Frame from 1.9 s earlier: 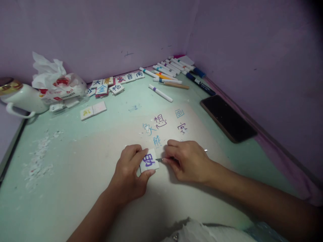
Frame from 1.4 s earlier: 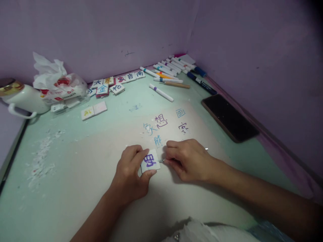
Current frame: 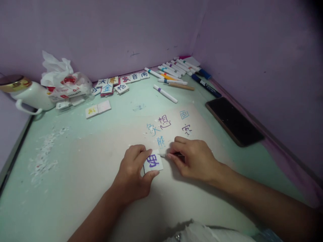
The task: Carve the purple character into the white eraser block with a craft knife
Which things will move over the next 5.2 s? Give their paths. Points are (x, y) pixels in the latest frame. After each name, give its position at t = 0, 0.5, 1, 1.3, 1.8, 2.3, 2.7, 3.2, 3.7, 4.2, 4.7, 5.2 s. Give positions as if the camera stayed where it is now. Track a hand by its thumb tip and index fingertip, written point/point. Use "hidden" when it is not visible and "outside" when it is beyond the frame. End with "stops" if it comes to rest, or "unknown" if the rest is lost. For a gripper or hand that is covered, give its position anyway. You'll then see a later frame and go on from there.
silver craft knife: (169, 156) (168, 158) (168, 160) (168, 161) (169, 162) (178, 148) (170, 156) (167, 161) (165, 159) (172, 156) (173, 151) (171, 158)
left hand: (155, 166)/(152, 152) (155, 167)/(152, 152) (156, 167)/(153, 153) (155, 167)/(152, 153) (156, 167)/(153, 153) (147, 167)/(155, 149) (151, 171)/(157, 149) (154, 169)/(155, 152) (155, 169)/(154, 153) (155, 170)/(154, 153) (156, 168)/(148, 150) (154, 166)/(153, 151)
right hand: (170, 155)/(172, 157) (170, 158)/(174, 161) (170, 160)/(174, 163) (171, 162)/(174, 164) (172, 160)/(176, 163) (180, 149)/(178, 150) (176, 154)/(173, 156) (171, 158)/(171, 161) (176, 155)/(172, 161) (179, 152)/(182, 159) (176, 150)/(176, 152) (173, 157)/(174, 161)

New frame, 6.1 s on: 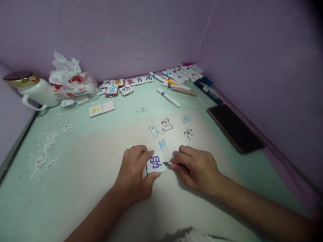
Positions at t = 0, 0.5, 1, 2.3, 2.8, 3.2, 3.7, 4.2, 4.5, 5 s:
silver craft knife: (172, 163) (172, 164) (172, 164) (205, 169) (203, 168) (201, 163) (194, 169) (193, 168) (193, 167) (192, 172)
left hand: (156, 170)/(154, 155) (155, 169)/(154, 154) (157, 169)/(154, 154) (156, 176)/(159, 154) (158, 176)/(158, 156) stops
right hand: (174, 163)/(176, 165) (175, 163)/(179, 168) (175, 164)/(179, 168) (182, 170)/(174, 167) (178, 164)/(172, 161) (171, 167)/(174, 172) (170, 166)/(164, 166) (172, 168)/(168, 171) (171, 168)/(167, 170) (168, 169)/(166, 174)

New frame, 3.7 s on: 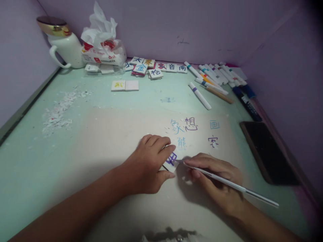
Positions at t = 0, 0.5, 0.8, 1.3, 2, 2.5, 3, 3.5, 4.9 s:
silver craft knife: (225, 182) (226, 181) (225, 179) (223, 185) (224, 194) (226, 198) (234, 184) (212, 154) (189, 163)
right hand: (191, 168)/(185, 165) (193, 171)/(189, 173) (191, 171)/(187, 171) (189, 171)/(186, 175) (190, 174)/(188, 180) (191, 176)/(190, 183) (206, 167)/(193, 159) (213, 160)/(212, 157) (196, 163)/(193, 165)

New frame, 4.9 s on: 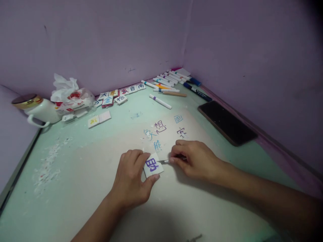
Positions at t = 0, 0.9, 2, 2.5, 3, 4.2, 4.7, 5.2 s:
white eraser block with purple character: (152, 165) (152, 166) (152, 167) (153, 167) (153, 167) (145, 162) (149, 165) (149, 167)
silver craft knife: (168, 161) (168, 163) (166, 162) (167, 164) (168, 166) (165, 145) (165, 147) (164, 149)
left hand: (155, 173)/(152, 157) (155, 173)/(151, 158) (155, 174)/(151, 158) (156, 173)/(152, 158) (156, 174)/(153, 158) (137, 164)/(141, 157) (143, 162)/(145, 166) (139, 163)/(144, 169)
right hand: (173, 159)/(173, 162) (172, 161)/(173, 163) (173, 160)/(175, 164) (172, 161)/(175, 165) (172, 164)/(174, 168) (148, 151)/(157, 154) (148, 158)/(155, 159) (149, 158)/(155, 159)

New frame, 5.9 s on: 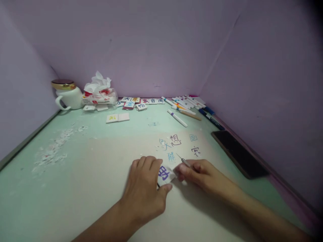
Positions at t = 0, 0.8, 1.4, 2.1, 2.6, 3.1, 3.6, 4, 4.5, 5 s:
silver craft knife: (185, 163) (182, 176) (181, 171) (181, 178) stops
right hand: (179, 165)/(183, 179) (189, 177)/(185, 178) (189, 171)/(187, 176) (189, 177)/(185, 180) (189, 176)/(184, 178) (192, 178)/(187, 180) (191, 177)/(187, 180) (191, 177)/(187, 180) (192, 178)/(187, 180) (189, 176)/(187, 180)

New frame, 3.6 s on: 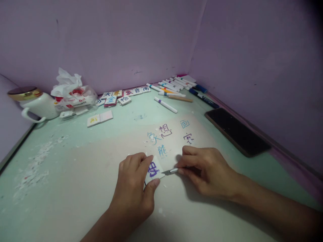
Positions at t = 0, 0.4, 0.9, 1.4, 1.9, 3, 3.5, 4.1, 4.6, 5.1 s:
silver craft knife: (174, 171) (174, 170) (174, 170) (173, 170) (173, 157) (173, 159) (168, 154) (167, 151) (170, 154) (175, 169)
right hand: (183, 170)/(180, 173) (183, 170)/(180, 173) (184, 171)/(180, 174) (182, 169)/(180, 173) (181, 158)/(178, 160) (180, 159)/(176, 161) (173, 154)/(169, 155) (173, 154)/(170, 152) (177, 156)/(172, 154) (181, 171)/(177, 171)

